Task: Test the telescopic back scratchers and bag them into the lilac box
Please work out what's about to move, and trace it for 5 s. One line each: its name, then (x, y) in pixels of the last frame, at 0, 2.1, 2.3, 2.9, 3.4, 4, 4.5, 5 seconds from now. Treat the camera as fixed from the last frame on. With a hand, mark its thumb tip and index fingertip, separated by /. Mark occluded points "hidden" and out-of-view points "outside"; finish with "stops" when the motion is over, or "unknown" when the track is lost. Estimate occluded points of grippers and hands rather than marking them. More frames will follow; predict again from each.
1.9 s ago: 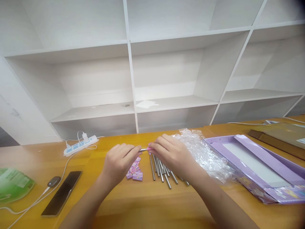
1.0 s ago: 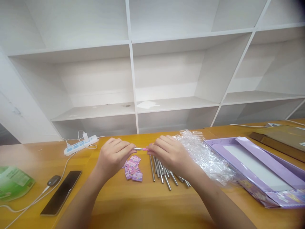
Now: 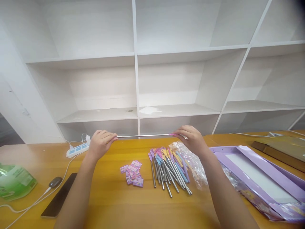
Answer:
pink telescopic back scratcher: (144, 135) (163, 139) (158, 142) (158, 149) (156, 157) (149, 157) (142, 149) (142, 149)
left hand: (116, 137)/(116, 137) (125, 146)/(129, 141) (127, 146)/(134, 138) (139, 153)/(144, 145) (143, 160)/(150, 151) (144, 160)/(149, 155) (137, 152)/(141, 148) (138, 152)/(141, 149)

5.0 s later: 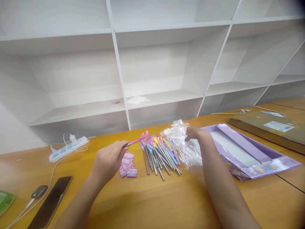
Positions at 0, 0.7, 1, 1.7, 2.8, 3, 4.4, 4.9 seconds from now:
pink telescopic back scratcher: (130, 144) (130, 140) (137, 153) (140, 147) (140, 145) (141, 145) (111, 142) (108, 139)
clear plastic bag: hidden (177, 117) (135, 144) (114, 136) (111, 138) (113, 138) (102, 140) (106, 138)
left hand: (126, 148)/(129, 145) (133, 153)/(142, 147) (146, 161)/(148, 167) (122, 139)/(122, 146) (116, 137)/(122, 142) (123, 141)/(129, 143) (129, 141)/(132, 143) (131, 143)/(138, 148)
right hand: (185, 140)/(187, 136) (182, 118)/(180, 120) (146, 133)/(142, 132) (141, 146)/(138, 152) (140, 145)/(136, 143) (139, 146)/(134, 138) (140, 143)/(138, 145) (136, 148)/(135, 142)

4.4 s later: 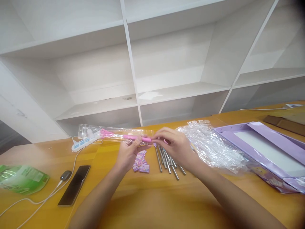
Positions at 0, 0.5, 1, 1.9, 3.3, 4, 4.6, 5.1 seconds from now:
pink telescopic back scratcher: (125, 137) (122, 133) (119, 132) (128, 139) (133, 152) (139, 164) (144, 165) (144, 164)
clear plastic bag: (116, 134) (120, 133) (118, 131) (125, 137) (133, 150) (139, 159) (143, 160) (143, 159)
left hand: (143, 137)/(146, 138) (144, 139)/(151, 144) (142, 135)/(147, 141) (155, 151)/(157, 158) (129, 128)/(128, 129) (140, 141)/(140, 131) (143, 147)/(143, 144) (142, 148)/(143, 138)
right hand: (154, 139)/(152, 141) (150, 144)/(149, 138) (155, 142)/(146, 139) (147, 145)/(150, 145) (142, 175)/(142, 172) (146, 173)/(142, 163) (152, 157)/(153, 161) (154, 149)/(150, 153)

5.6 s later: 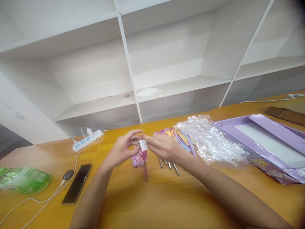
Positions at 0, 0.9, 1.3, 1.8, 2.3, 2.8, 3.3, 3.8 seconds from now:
pink telescopic back scratcher: (145, 164) (147, 174) (148, 175) (151, 181) (151, 178) (148, 170) (146, 166) (146, 160)
clear plastic bag: (144, 160) (146, 169) (147, 169) (151, 176) (150, 172) (148, 164) (145, 160) (146, 155)
small pink and purple label card: (143, 145) (152, 133) (146, 139) (146, 150) (147, 151) (146, 142) (144, 140) (145, 140)
left hand: (141, 149)/(143, 133) (140, 136)/(145, 144) (141, 136)/(148, 144) (143, 138)/(152, 144) (143, 138)/(155, 142) (154, 146)/(155, 152) (149, 145)/(151, 152) (146, 141)/(154, 154)
right hand: (150, 144)/(149, 149) (157, 132)/(158, 140) (152, 138)/(147, 134) (151, 143)/(149, 146) (150, 144)/(147, 138) (153, 138)/(146, 138) (152, 148)/(149, 146) (144, 146)/(152, 148)

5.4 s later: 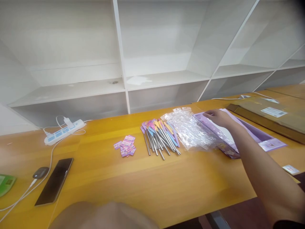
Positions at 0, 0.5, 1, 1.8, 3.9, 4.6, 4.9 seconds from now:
pink telescopic back scratcher: hidden hidden hidden (143, 126) (134, 123) (175, 102) (174, 104)
pink handle grip: hidden hidden hidden hidden hidden (134, 136) (129, 130)
right hand: (204, 115)/(205, 117) (168, 121)/(171, 124) (158, 131)/(162, 135) (153, 113)/(153, 119) (143, 130)/(142, 131) (181, 94)/(170, 102) (179, 95)/(170, 104)

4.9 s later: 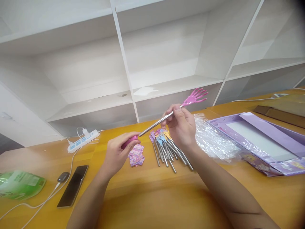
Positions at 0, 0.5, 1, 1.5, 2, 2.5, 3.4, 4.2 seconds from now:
pink telescopic back scratcher: (172, 114) (169, 117) (173, 118) (163, 124) (152, 134) (148, 132) (143, 140) (137, 136)
pink handle grip: (132, 139) (128, 141) (131, 146) (131, 147) (132, 149) (128, 142) (130, 145) (128, 139)
left hand: (136, 140)/(139, 137) (134, 141)/(134, 137) (137, 143)/(137, 140) (138, 144)/(138, 141) (139, 146)/(140, 146) (131, 144)/(133, 139) (133, 147)/(134, 146) (129, 140)/(132, 137)
right hand: (173, 106)/(168, 114) (169, 112)/(164, 119) (172, 116)/(162, 124) (163, 122)/(153, 131) (151, 132)/(144, 145) (157, 119)/(156, 122) (149, 129)/(150, 140) (147, 134)/(142, 136)

